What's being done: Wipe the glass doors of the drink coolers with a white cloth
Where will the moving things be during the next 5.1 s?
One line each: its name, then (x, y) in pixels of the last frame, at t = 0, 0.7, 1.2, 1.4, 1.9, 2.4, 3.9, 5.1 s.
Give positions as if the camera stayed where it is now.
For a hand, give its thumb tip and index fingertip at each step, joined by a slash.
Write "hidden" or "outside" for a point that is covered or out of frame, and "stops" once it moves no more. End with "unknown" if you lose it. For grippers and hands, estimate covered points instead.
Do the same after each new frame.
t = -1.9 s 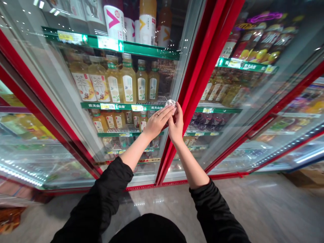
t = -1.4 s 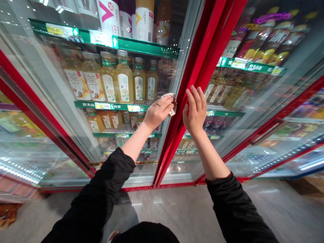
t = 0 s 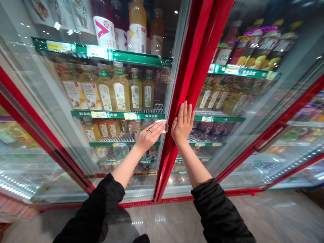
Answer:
white cloth: (163, 126) (163, 124) (156, 122) (159, 120) (153, 117) (147, 127) (130, 120) (96, 126)
left hand: (158, 132)/(168, 127) (159, 131)/(169, 124) (154, 130)/(162, 121) (156, 130)/(167, 121) (151, 129)/(159, 116) (143, 133)/(150, 123) (126, 130)/(133, 119) (99, 133)/(95, 122)
right hand: (177, 118)/(181, 104) (177, 127)/(176, 114) (171, 129)/(169, 118) (171, 129)/(169, 118) (172, 129)/(170, 118) (171, 129)/(169, 117) (144, 138)/(140, 123) (121, 136)/(112, 121)

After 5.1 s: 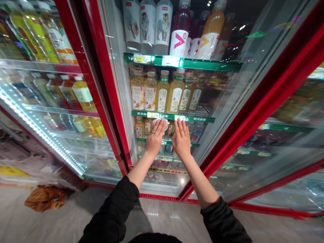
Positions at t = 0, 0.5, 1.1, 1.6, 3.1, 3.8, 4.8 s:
white cloth: (161, 124) (157, 122) (143, 118) (127, 115) (125, 120) (132, 127) (143, 125)
left hand: (159, 131)/(165, 122) (152, 129)/(159, 120) (140, 125)/(145, 116) (128, 124)/(130, 114) (125, 131)/(126, 121) (132, 136)/(134, 126) (140, 134)/(145, 123)
right hand: (176, 135)/(176, 121) (174, 135)/(173, 121) (158, 133)/(154, 118) (148, 134)/(140, 119) (146, 137)/(140, 122) (147, 138)/(140, 123) (155, 145)/(151, 130)

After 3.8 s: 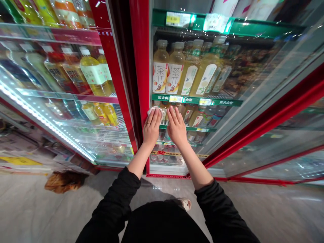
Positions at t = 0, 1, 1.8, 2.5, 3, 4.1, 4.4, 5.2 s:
white cloth: (155, 113) (169, 110) (156, 116) (173, 110) (177, 112) (189, 107) (177, 111) (204, 110)
left hand: (155, 122)/(160, 111) (164, 120)/(172, 108) (155, 126)/(161, 115) (168, 120)/(177, 109) (174, 122)/(182, 111) (183, 117)/(195, 105) (176, 120)/(182, 107) (198, 120)/(209, 107)
right hand: (172, 124)/(166, 108) (180, 130)/(179, 115) (184, 132)/(183, 116) (191, 129)/(191, 113) (191, 129)/(190, 114) (200, 129)/(203, 115) (204, 129)/(203, 113) (208, 126)/(214, 114)

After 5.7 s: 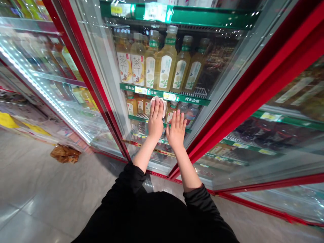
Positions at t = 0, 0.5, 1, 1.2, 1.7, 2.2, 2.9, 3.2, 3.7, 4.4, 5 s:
white cloth: (158, 105) (165, 109) (176, 110) (182, 105) (194, 111) (198, 119) (201, 107) (199, 120) (198, 123) (195, 117) (180, 116)
left hand: (158, 116)/(160, 100) (162, 119)/(170, 105) (171, 120)/(183, 110) (175, 116)/(186, 105) (184, 121)/(199, 111) (188, 127)/(206, 120) (192, 119)/(207, 107) (193, 129)/(207, 121) (193, 132)/(203, 125) (187, 127)/(202, 117) (175, 127)/(185, 116)
right hand: (168, 125)/(173, 111) (177, 129)/(182, 114) (200, 128)/(208, 114) (200, 128)/(202, 115) (201, 130)/(207, 118) (202, 130)/(211, 118) (205, 132)/(209, 120) (205, 132)/(208, 121) (202, 131)/(206, 120) (207, 132)/(206, 121) (206, 132)/(206, 121)

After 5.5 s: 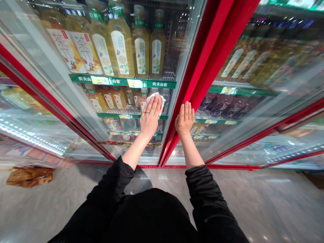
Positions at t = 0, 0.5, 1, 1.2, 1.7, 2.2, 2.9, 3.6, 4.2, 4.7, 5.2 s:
white cloth: (157, 101) (167, 107) (157, 111) (139, 106) (139, 102) (133, 106) (129, 106) (139, 101) (125, 103) (123, 99) (116, 97)
left hand: (153, 113)/(160, 98) (162, 118)/(172, 106) (153, 120)/(162, 109) (140, 118)/(143, 104) (138, 115)/(144, 103) (130, 112)/(134, 104) (124, 107)/(130, 103) (94, 106)/(90, 93) (91, 111)/(87, 100) (91, 111)/(86, 99) (76, 104)/(69, 90)
right hand: (180, 115)/(178, 105) (180, 115)/(179, 104) (170, 121)/(177, 105) (162, 123)/(162, 106) (148, 123)/(141, 108) (138, 116)/(136, 104) (127, 113)/(131, 102) (138, 108)/(139, 99) (126, 108)/(126, 100) (124, 104)/(124, 95) (117, 101)/(117, 95)

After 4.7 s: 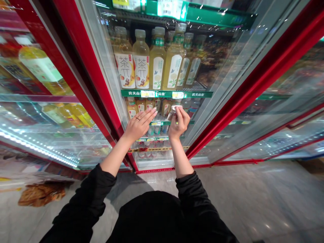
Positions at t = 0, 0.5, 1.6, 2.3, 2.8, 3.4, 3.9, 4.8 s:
white cloth: (176, 109) (169, 108) (163, 112) (162, 115) (155, 114) (149, 111) (140, 111) (121, 100)
left hand: (147, 122)/(156, 113) (135, 117)/(143, 106) (131, 117)/(140, 110) (131, 116)/(138, 109) (120, 109)/(121, 96) (115, 109)/(111, 95) (113, 109)/(109, 97) (117, 109)/(111, 96)
right hand: (177, 114)/(175, 106) (172, 112)/(168, 106) (164, 116)/(162, 111) (162, 119)/(160, 115) (156, 119)/(153, 113) (151, 115)/(148, 109) (141, 117)/(136, 112) (123, 108)/(117, 101)

